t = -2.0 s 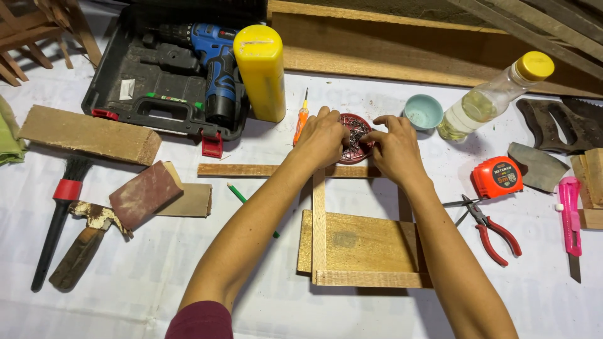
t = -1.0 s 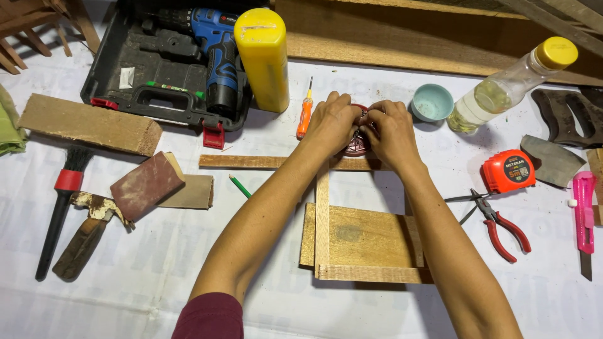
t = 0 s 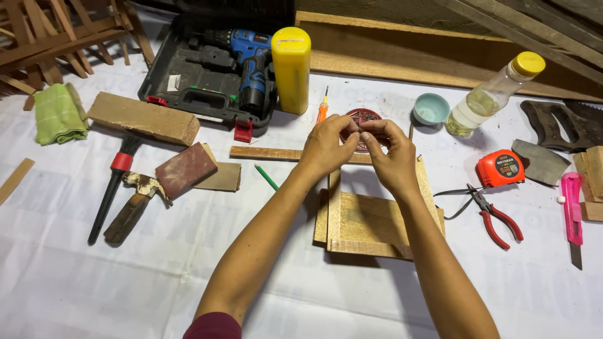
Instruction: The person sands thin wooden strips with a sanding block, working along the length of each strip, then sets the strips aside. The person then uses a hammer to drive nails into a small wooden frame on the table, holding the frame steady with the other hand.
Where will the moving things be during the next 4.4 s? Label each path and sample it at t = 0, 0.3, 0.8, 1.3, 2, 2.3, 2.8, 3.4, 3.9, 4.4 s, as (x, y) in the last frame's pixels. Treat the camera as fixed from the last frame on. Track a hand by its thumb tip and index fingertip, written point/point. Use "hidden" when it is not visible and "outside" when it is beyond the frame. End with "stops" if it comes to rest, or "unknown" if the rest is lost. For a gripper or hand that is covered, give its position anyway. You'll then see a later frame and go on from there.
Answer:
claw hammer: (135, 204) (135, 204) (135, 204) (135, 204) (152, 202) (213, 205) (307, 221) (320, 224) stops
small metal nail: (360, 130) (326, 169) (244, 222) (153, 220) (171, 212) (234, 221) hidden hidden hidden hidden
left hand: (357, 135)/(353, 132) (323, 175)/(319, 174) (241, 229)/(239, 225) (151, 217)/(147, 208) (162, 213)/(140, 188) (230, 216)/(206, 190) (323, 238)/(307, 228) (335, 243)/(320, 232) stops
right hand: (363, 136)/(363, 127) (329, 172)/(331, 161) (249, 220)/(248, 213) (159, 224)/(157, 218) (180, 217)/(176, 210) (242, 230)/(236, 222) (350, 247)/(347, 238) (363, 244)/(360, 235) (427, 227)/(423, 221) (424, 237)/(421, 231)

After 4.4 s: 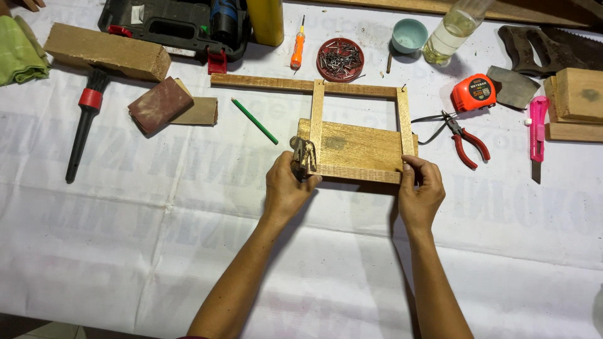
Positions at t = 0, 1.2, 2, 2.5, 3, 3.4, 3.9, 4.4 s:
left hand: (319, 176)/(302, 169) (312, 171)/(300, 164) (310, 171)/(298, 163) (308, 168)/(299, 166) (308, 165)/(297, 166) (310, 165)/(297, 162) (304, 163)/(295, 162) (304, 164)/(296, 161)
right hand: (407, 164)/(405, 159) (358, 175)/(352, 165) (364, 175)/(357, 167) (366, 175)/(358, 167) (363, 173)/(357, 166) (321, 167)/(318, 161) (324, 168)/(320, 163) (318, 167)/(315, 160)

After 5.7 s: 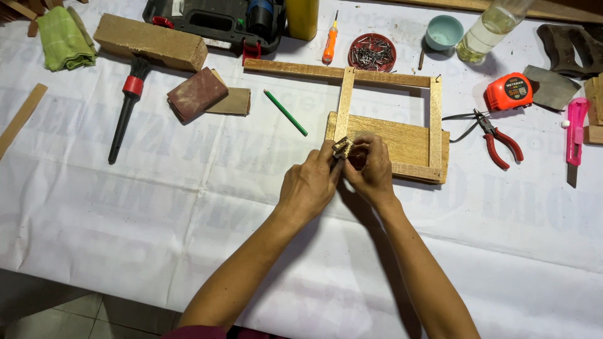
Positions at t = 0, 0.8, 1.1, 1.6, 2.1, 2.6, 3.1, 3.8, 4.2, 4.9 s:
claw hammer: (338, 152) (338, 153) (337, 151) (340, 146) (344, 146) (343, 141) (338, 143) (343, 144) (344, 142) (356, 142)
left hand: (341, 163)/(331, 140) (341, 163)/(330, 143) (340, 163)/(330, 146) (344, 158)/(332, 142) (347, 154)/(337, 137) (342, 152)/(332, 128) (338, 157)/(329, 138) (345, 158)/(336, 139) (344, 154)/(335, 136) (343, 155)/(341, 142)
right hand: (346, 157)/(359, 140) (347, 156)/(359, 142) (346, 157)/(360, 142) (345, 164)/(364, 129) (347, 165)/(360, 140) (346, 166)/(359, 142) (345, 163)/(362, 138) (345, 166)/(347, 155) stops

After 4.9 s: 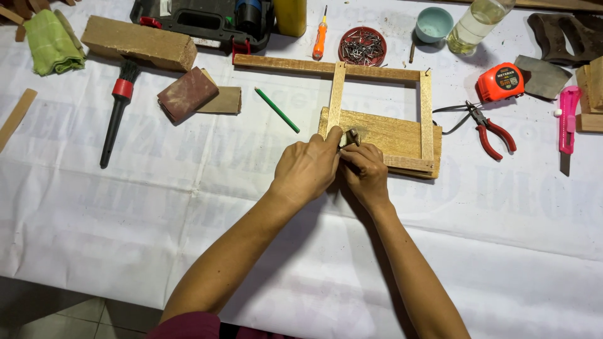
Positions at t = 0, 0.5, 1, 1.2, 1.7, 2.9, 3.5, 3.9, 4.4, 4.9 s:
claw hammer: (346, 139) (348, 146) (348, 140) (330, 130) (317, 131) (343, 142) (340, 140) (321, 141) (284, 161) (158, 157)
small wooden frame: (372, 113) (372, 113) (373, 113) (372, 114) (372, 112) (371, 110) (372, 111) (370, 112) (368, 126) (368, 126)
left hand: (333, 153)/(331, 140) (336, 151)/(336, 138) (338, 149)/(334, 134) (332, 142)/(322, 131) (320, 148)/(312, 135) (318, 153)/(323, 143) (316, 156)/(320, 149) (323, 158)/(313, 149) (284, 179)/(275, 166) (170, 173)/(159, 161)
right hand: (345, 160)/(342, 154) (344, 161)/(343, 158) (341, 161)/(341, 154) (335, 163)/(339, 151) (334, 161)/(336, 144) (339, 160)/(339, 152) (336, 159)/(340, 150) (334, 163)/(338, 147) (292, 175)/(287, 142) (170, 181)/(148, 146)

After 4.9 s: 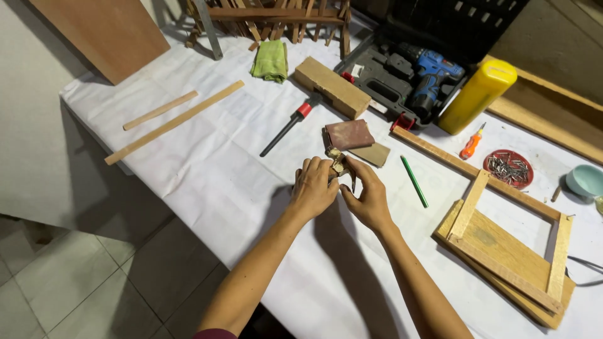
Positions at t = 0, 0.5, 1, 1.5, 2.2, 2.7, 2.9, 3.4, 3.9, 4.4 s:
claw hammer: (334, 165) (311, 131) (305, 130) (307, 136) stops
small wooden frame: (504, 235) (504, 235) (504, 235) (504, 235) (505, 214) (503, 215) (513, 211) (536, 204) (540, 208) (529, 204)
left hand: (336, 181)/(332, 168) (316, 146)/(313, 137) (317, 145)/(317, 131) (404, 173)/(415, 158) (476, 221)/(466, 205) (464, 224)/(456, 209) (471, 226)/(462, 205) (474, 218)/(474, 195) (472, 219)/(471, 201) (463, 215)/(460, 196)
right hand: (342, 187)/(348, 155) (324, 145)/(323, 124) (329, 155)/(325, 131) (405, 186)/(408, 164) (549, 256)/(575, 246) (554, 267)/(575, 257) (559, 267)/(585, 259) (576, 261)/outside (581, 262)/outside (566, 253)/outside

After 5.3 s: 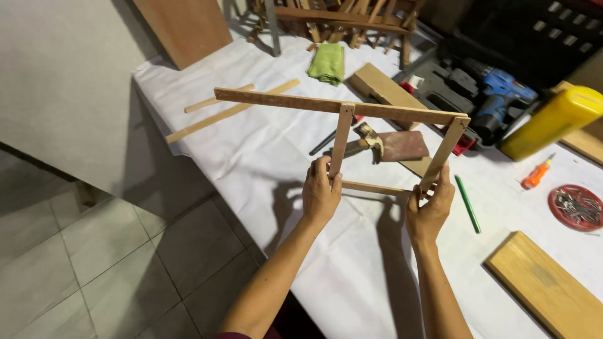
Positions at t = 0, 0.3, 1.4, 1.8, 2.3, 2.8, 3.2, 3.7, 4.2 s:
small wooden frame: (382, 146) (306, 114) (202, 49) (202, 49) (202, 48) (202, 40) stops
left hand: (339, 176)/(330, 160) (277, 150)/(266, 136) (194, 83)/(183, 77) (196, 83)/(183, 77) (196, 81)/(183, 75) (208, 80)/(191, 68) (253, 91)/(244, 78) (308, 125)/(308, 112) (384, 173)/(388, 161)
right hand: (419, 189)/(448, 162) (351, 148)/(366, 117) (248, 65)/(243, 37) (249, 65)/(238, 34) (249, 65)/(242, 34) (249, 71)/(248, 44) (274, 100)/(268, 74) (315, 129)/(316, 108) (389, 181)/(396, 158)

